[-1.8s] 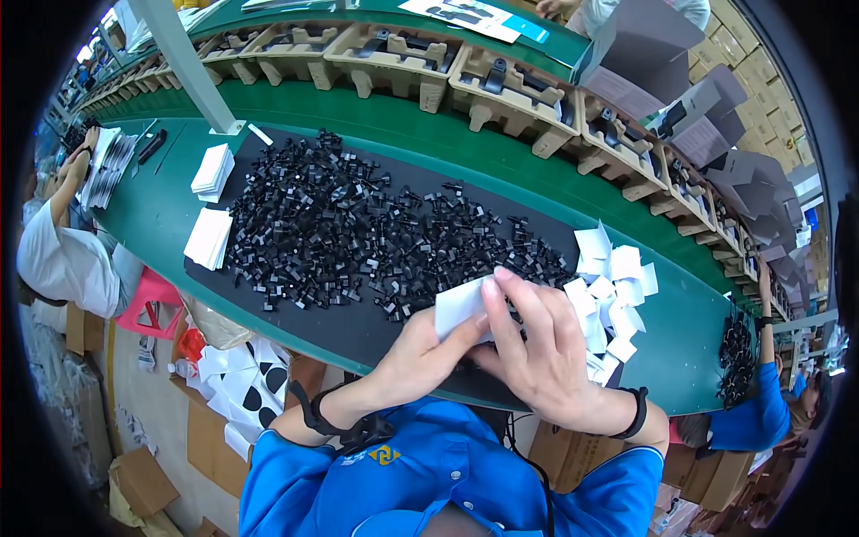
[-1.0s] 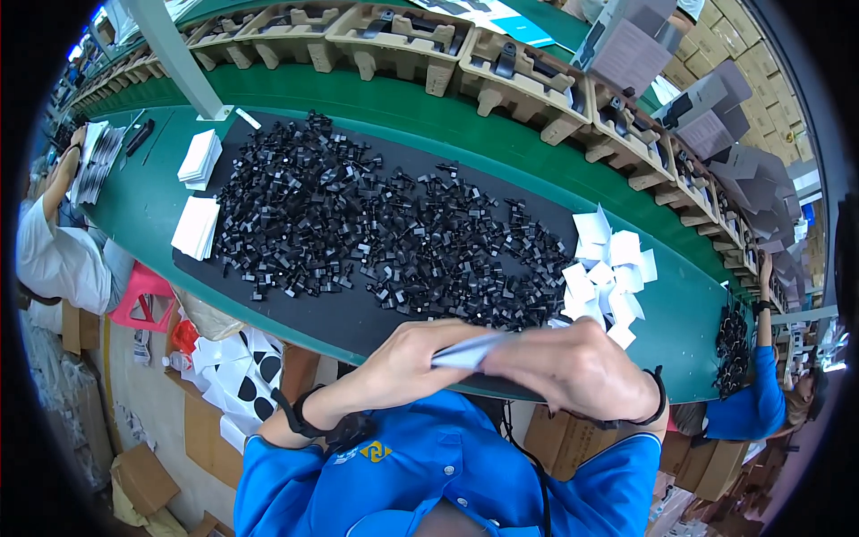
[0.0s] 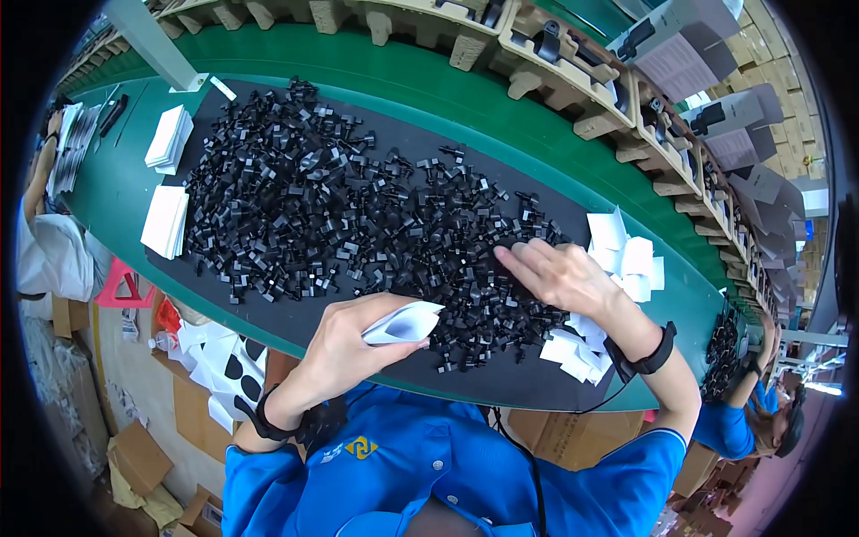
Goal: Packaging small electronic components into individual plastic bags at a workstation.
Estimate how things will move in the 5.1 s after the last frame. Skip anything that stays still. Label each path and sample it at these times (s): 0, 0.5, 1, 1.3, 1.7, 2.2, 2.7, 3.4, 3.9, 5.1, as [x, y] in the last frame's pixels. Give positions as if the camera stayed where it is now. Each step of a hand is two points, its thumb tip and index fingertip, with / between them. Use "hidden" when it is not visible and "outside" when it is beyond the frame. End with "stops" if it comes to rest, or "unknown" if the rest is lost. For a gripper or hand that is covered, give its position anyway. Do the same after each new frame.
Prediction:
small white bag: [403, 326] [437, 361] [452, 379] [478, 370] [491, 396] [479, 357] [481, 369] [540, 46] [545, 50] [581, 64]
small white bag: hidden hidden hidden [429, 328] [425, 344] [434, 295] [435, 323] [297, 224] [292, 231] [465, 353]
left hand: [419, 344]/[420, 310] [464, 368]/[478, 333] [479, 382]/[498, 298] [461, 368]/[427, 245] [455, 382]/[417, 253] [473, 344]/[431, 225] [459, 340]/[467, 270] [301, 212]/[316, 198] [299, 223]/[314, 208] [471, 360]/[507, 311]
right hand: [532, 269]/[502, 247] [496, 395]/[484, 369] [489, 393]/[475, 360] [491, 384]/[485, 360] [490, 387]/[489, 355] [515, 357]/[502, 344] [482, 350]/[504, 342] [538, 36]/[557, 37] [550, 37]/[560, 40] [476, 378]/[482, 360]

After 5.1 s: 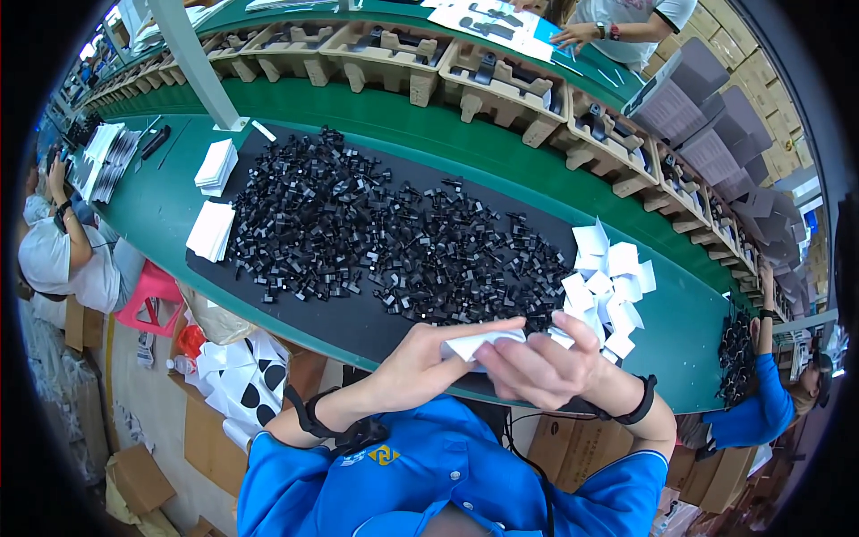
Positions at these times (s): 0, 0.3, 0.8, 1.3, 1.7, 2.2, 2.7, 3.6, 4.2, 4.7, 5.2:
small white bag: [475, 345] [462, 357] [424, 327] [421, 323] [444, 340] [472, 336] [457, 335] [468, 323] [473, 325] [459, 319] [467, 328]
left hand: [481, 354]/[511, 309] [475, 369]/[493, 342] [442, 341]/[439, 324] [438, 337]/[439, 319] [458, 358]/[464, 338] [470, 355]/[484, 322] [460, 350]/[468, 317] [458, 314]/[484, 304] [460, 318]/[479, 287] [461, 304]/[482, 302] [459, 307]/[467, 314]
right hand: [486, 371]/[489, 344] [486, 369]/[478, 355] [499, 244]/[496, 221] [516, 266]/[512, 258] [493, 374]/[469, 344] [502, 362]/[478, 332] [488, 346]/[483, 309] [500, 323]/[481, 313] [493, 335]/[489, 304] [471, 326]/[481, 310] [479, 330]/[490, 324]

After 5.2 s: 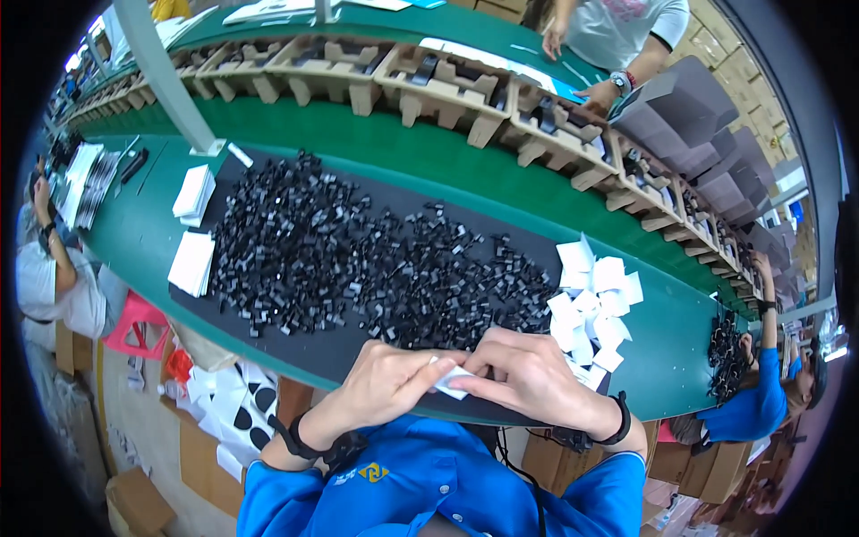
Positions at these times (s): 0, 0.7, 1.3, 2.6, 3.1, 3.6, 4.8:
small white bag: [452, 380] [505, 104] hidden hidden hidden hidden hidden
stack of small white bags: hidden hidden [204, 257] [441, 323] [453, 368] [456, 381] [434, 361]
left hand: [443, 360]/[453, 361] [140, 292]/[132, 270] [219, 278]/[170, 226] [453, 336]/[455, 284] [464, 389]/[481, 345] [464, 412]/[481, 360] [450, 386]/[465, 337]
right hand: [465, 382]/[476, 376] [511, 95]/[518, 94] [499, 125]/[510, 123] [466, 342]/[466, 290] [497, 411]/[493, 381] [488, 417]/[472, 401] [481, 387]/[459, 364]

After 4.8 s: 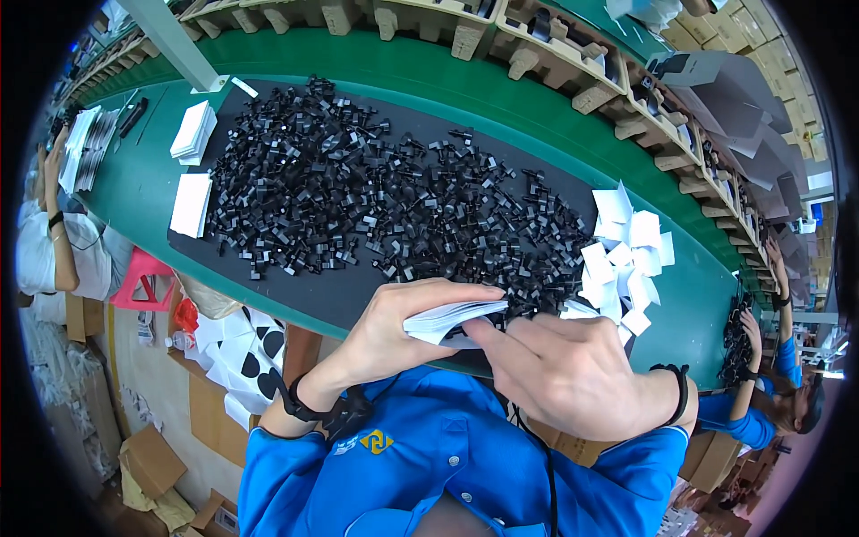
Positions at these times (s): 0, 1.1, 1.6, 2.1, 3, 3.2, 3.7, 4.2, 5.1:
stack of small white bags: [450, 317] [449, 299] [454, 259] [455, 281] [338, 232] [339, 241] [317, 220] [391, 219] [473, 332]
small white bag: [456, 338] [499, 332] [484, 314] [493, 332] [519, 198] [552, 17] hidden hidden hidden
left hand: [465, 348]/[489, 290] [478, 345]/[449, 225] [477, 293]/[457, 208] [483, 335]/[458, 216] [361, 241]/[380, 199] [325, 219]/[347, 197] [309, 196]/[337, 188] [388, 215]/[413, 203] [483, 387]/[510, 322]
right hand: [505, 354]/[484, 326] [511, 348]/[514, 308] [532, 325]/[506, 311] [523, 350]/[523, 318] [548, 171]/[561, 179] [555, 16]/[572, 26] [545, 28]/[551, 31] [428, 242]/[420, 149] [492, 394]/[479, 371]

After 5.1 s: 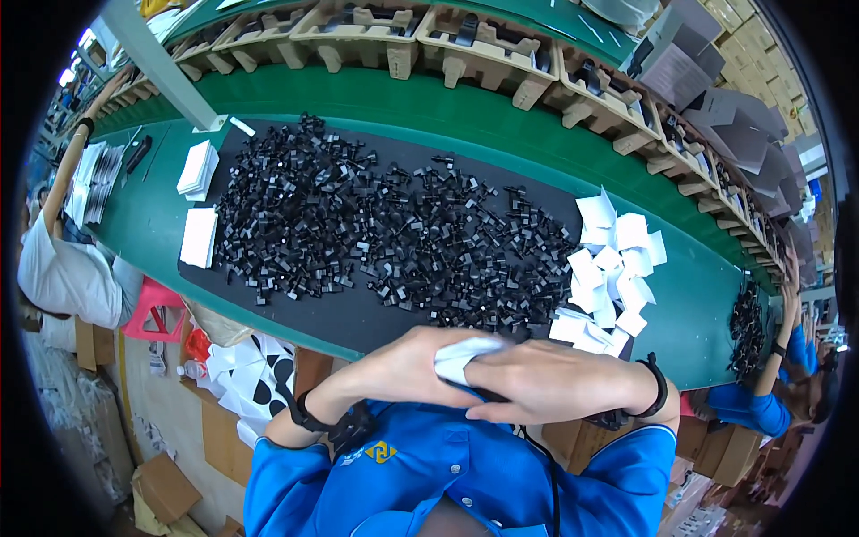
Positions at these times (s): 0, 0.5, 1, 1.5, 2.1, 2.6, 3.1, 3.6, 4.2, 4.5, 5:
stack of small white bags: [466, 350] [397, 300] [417, 295] [412, 290] [426, 309] [431, 296] [399, 289] [419, 279] [430, 301] [330, 238] [308, 246]
small white bag: [459, 367] [394, 319] [417, 312] [413, 308] [422, 327] [453, 313] [463, 310] [468, 314] [455, 316] [465, 195] [493, 53]
left hand: [477, 402]/[502, 338] [429, 349]/[429, 284] [443, 338]/[446, 281] [439, 336]/[442, 278] [436, 341]/[460, 282] [451, 335]/[462, 250] [444, 327]/[424, 238] [448, 305]/[447, 239] [455, 319]/[456, 250] [346, 239]/[343, 204] [319, 234]/[322, 212]
right hand: [486, 409]/[473, 388] [500, 232]/[506, 215] [505, 228]/[507, 222] [500, 241]/[501, 227] [483, 347]/[447, 319] [477, 337]/[455, 307] [475, 331]/[469, 292] [512, 315]/[478, 302] [478, 327]/[487, 315] [502, 170]/[514, 177] [495, 39]/[504, 38]

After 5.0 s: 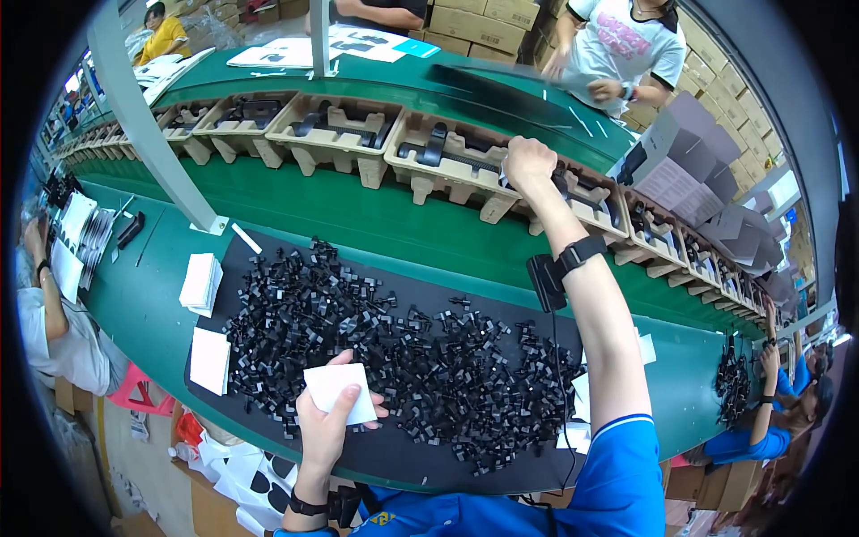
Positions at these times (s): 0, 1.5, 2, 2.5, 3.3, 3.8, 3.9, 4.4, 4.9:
stack of small white bags: [340, 392] [504, 472] [479, 475] [434, 435] [484, 463] [473, 460] [447, 457] [472, 431] [479, 447]
small white bag: hidden hidden [475, 485] [433, 451] [480, 477] [504, 465] [497, 465] [509, 465] [508, 470]
left hand: [353, 385]/[348, 355] [510, 480]/[521, 454] [493, 495]/[496, 457] [460, 469]/[457, 430] [494, 487]/[509, 441] [491, 482]/[471, 407] [490, 479]/[458, 404] [492, 456]/[468, 389] [504, 475]/[484, 399]
right hand: [509, 157]/[517, 155] [540, 500]/[535, 483] [519, 487]/[508, 473] [516, 405]/[513, 393] [519, 493]/[501, 474] [521, 488]/[516, 471] [521, 487]/[518, 466] [533, 460]/[524, 456] [530, 471]/[525, 451]

